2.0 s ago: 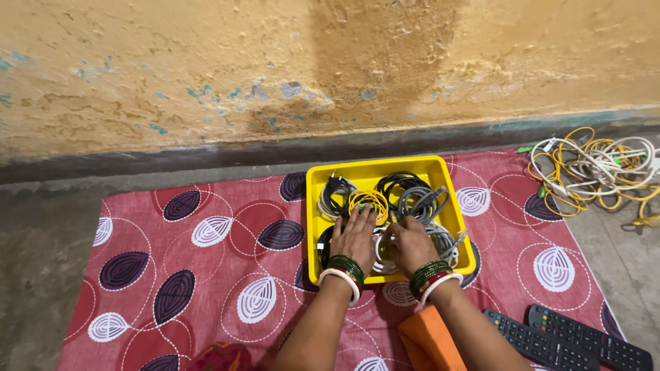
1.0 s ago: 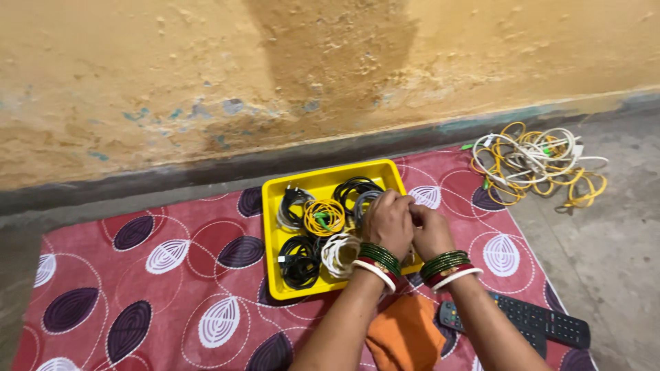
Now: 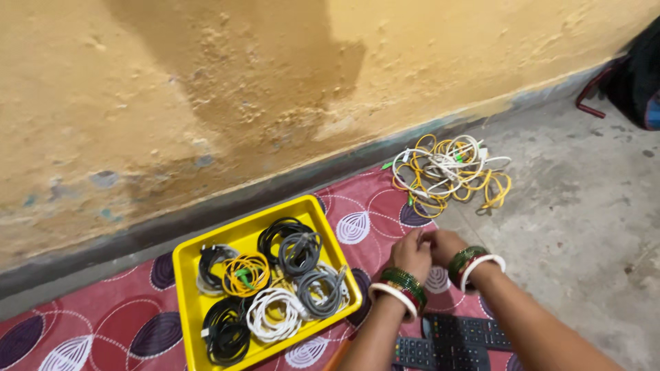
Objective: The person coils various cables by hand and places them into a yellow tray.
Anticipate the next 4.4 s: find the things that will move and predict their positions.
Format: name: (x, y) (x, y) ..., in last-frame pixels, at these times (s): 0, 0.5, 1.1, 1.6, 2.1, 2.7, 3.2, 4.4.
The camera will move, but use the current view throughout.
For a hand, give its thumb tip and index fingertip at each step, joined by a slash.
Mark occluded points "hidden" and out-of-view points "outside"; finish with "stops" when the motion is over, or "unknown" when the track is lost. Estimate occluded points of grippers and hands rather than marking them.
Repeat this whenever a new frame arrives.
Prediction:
long white cable: (443, 168) (443, 168) (443, 168) (447, 165) (448, 165) (456, 202) (439, 227) (418, 229)
thin yellow cable with green connectors: (421, 188) (421, 188) (417, 189) (408, 198) (397, 209) stops
left hand: (424, 242)/(424, 230) (423, 249)/(416, 235) (418, 249)/(409, 238) (413, 250)/(407, 242) (412, 240)/(411, 233) (395, 221)/(402, 223) (438, 289)/(452, 278) (421, 236)/(408, 228)
right hand: (426, 247)/(420, 242) (437, 226)/(436, 209) (420, 236)/(421, 229) (415, 233)/(412, 226) (415, 207)/(418, 196) (409, 269)/(407, 246) (448, 252)/(447, 224) (443, 215)/(436, 213)

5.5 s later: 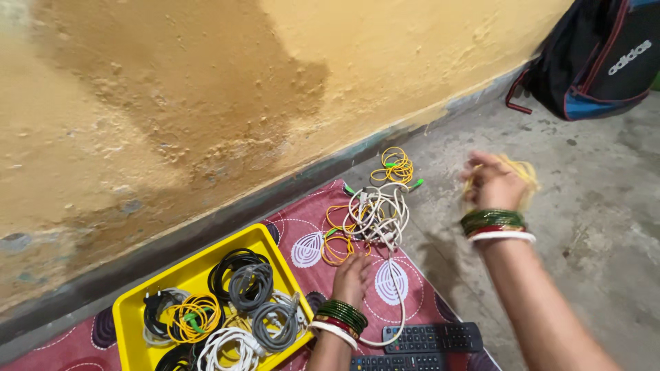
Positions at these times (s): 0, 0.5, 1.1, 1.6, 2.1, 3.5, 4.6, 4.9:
thick yellow ethernet cable: (505, 177) (356, 246) (384, 258) (362, 352) (384, 330) (391, 326) (389, 307) (383, 310)
left hand: (360, 254)/(361, 250) (331, 263)/(351, 256) (218, 266)/(245, 272) (328, 326)/(320, 338) (355, 337)/(344, 318) (362, 340)/(385, 335) (338, 321)/(355, 332) (333, 321)/(353, 319)
right hand: (480, 169)/(474, 155) (398, 244)/(392, 222) (443, 227)/(430, 231) (402, 337)/(391, 334) (422, 347)/(403, 335) (412, 352)/(411, 326) (379, 357)/(364, 335) (383, 357)/(368, 342)

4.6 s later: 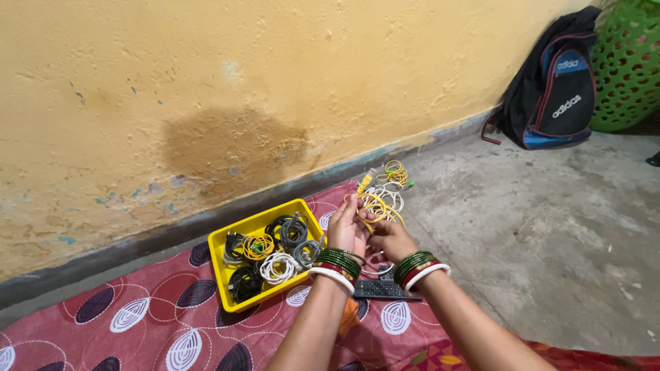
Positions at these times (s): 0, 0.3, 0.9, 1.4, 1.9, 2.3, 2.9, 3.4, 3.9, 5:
thick yellow ethernet cable: (375, 208) (372, 208) (375, 222) (388, 204) (380, 210) (383, 215) (381, 223) (378, 226) (378, 232) (376, 215)
left hand: (351, 196)/(358, 203) (349, 196)/(358, 198) (369, 211)/(368, 222) (377, 215)/(383, 227) (357, 206)/(369, 212) (353, 204)/(360, 215) (362, 220)/(364, 228) (376, 225)/(372, 232) (374, 224)/(371, 212) (350, 198)/(360, 209)
right hand: (371, 240)/(362, 233) (372, 235)/(365, 231) (392, 208)/(378, 197) (405, 202)/(400, 198) (394, 203)/(388, 204) (402, 200)/(401, 202) (391, 214)/(394, 206) (389, 222)/(383, 211) (386, 220)/(378, 215) (402, 207)/(394, 195)

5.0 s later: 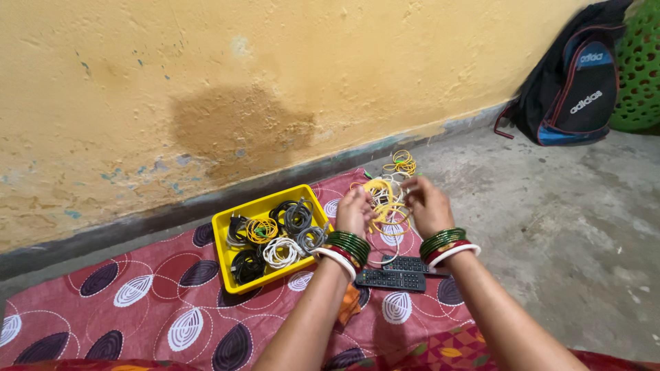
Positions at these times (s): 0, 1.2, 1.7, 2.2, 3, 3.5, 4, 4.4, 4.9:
thick yellow ethernet cable: (385, 204) (386, 200) (392, 201) (391, 209) (398, 222) (399, 223) (399, 218) (406, 224) (423, 190)
long white cable: (389, 194) (389, 194) (389, 194) (389, 194) (389, 194) (389, 194) (389, 194) (389, 194) (379, 207)
left hand: (359, 186)/(368, 197) (360, 205)/(373, 212) (344, 184)/(358, 193) (348, 199)/(358, 211) (387, 221)/(386, 234) (384, 223)/(390, 234) (380, 210)/(370, 188) (385, 226)/(397, 218) (384, 206)/(376, 217)
right hand: (412, 196)/(404, 184) (400, 209)/(415, 196) (430, 192)/(439, 179) (408, 198)/(410, 180) (393, 219)/(389, 212) (389, 228)/(382, 233) (406, 231)/(393, 227) (418, 223)/(407, 221) (445, 180)/(429, 168)

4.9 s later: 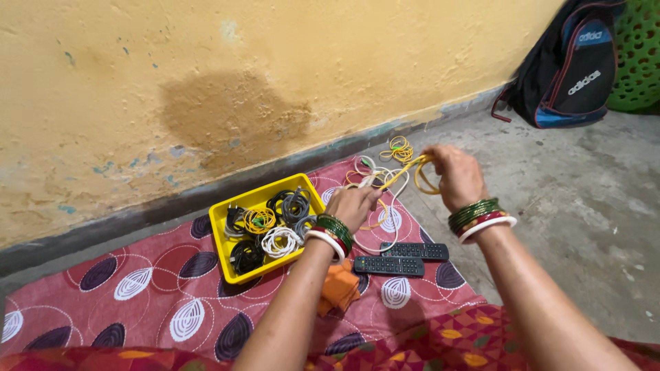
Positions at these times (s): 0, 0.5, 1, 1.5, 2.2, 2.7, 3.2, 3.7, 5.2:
thick yellow ethernet cable: (421, 173) (433, 153) (413, 183) (395, 197) (394, 197) (423, 134) (415, 175) (390, 218) (353, 169)
long white cable: (373, 188) (363, 186) (371, 202) (374, 212) (356, 199) (349, 201) (347, 177) (335, 188) (335, 188)
left hand: (382, 190)/(374, 202) (360, 203)/(357, 205) (370, 163)/(376, 157) (394, 170)/(406, 159) (358, 217)/(360, 214) (361, 242)/(357, 242) (344, 156)/(325, 137) (393, 185)/(392, 177) (323, 156)/(337, 159)
right hand: (444, 162)/(427, 151) (469, 149)/(455, 128) (449, 182)/(438, 169) (407, 200)/(397, 191) (402, 195)/(394, 193) (421, 148)/(423, 135) (432, 170)/(428, 170) (411, 202)/(404, 187) (370, 194)/(362, 198)

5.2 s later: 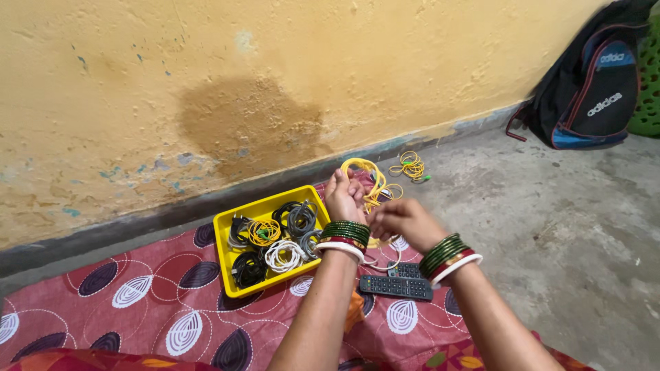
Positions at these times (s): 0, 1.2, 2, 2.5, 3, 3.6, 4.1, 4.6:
thick yellow ethernet cable: (367, 185) (425, 231) (429, 238) (413, 230) (370, 226) (420, 200) (437, 205) (432, 205)
left hand: (337, 171)/(351, 174) (404, 215)/(409, 226) (422, 220)/(416, 196) (351, 199)/(366, 204) (405, 192)/(406, 199) (390, 199)/(397, 216) (412, 206)/(423, 214) (411, 210)/(425, 203)
right hand: (384, 213)/(375, 216) (427, 208)/(425, 218) (416, 225)/(410, 221) (420, 209)/(418, 220) (417, 213)/(417, 212) (441, 176)/(442, 180) (462, 180)/(456, 183) (454, 184)/(446, 185)

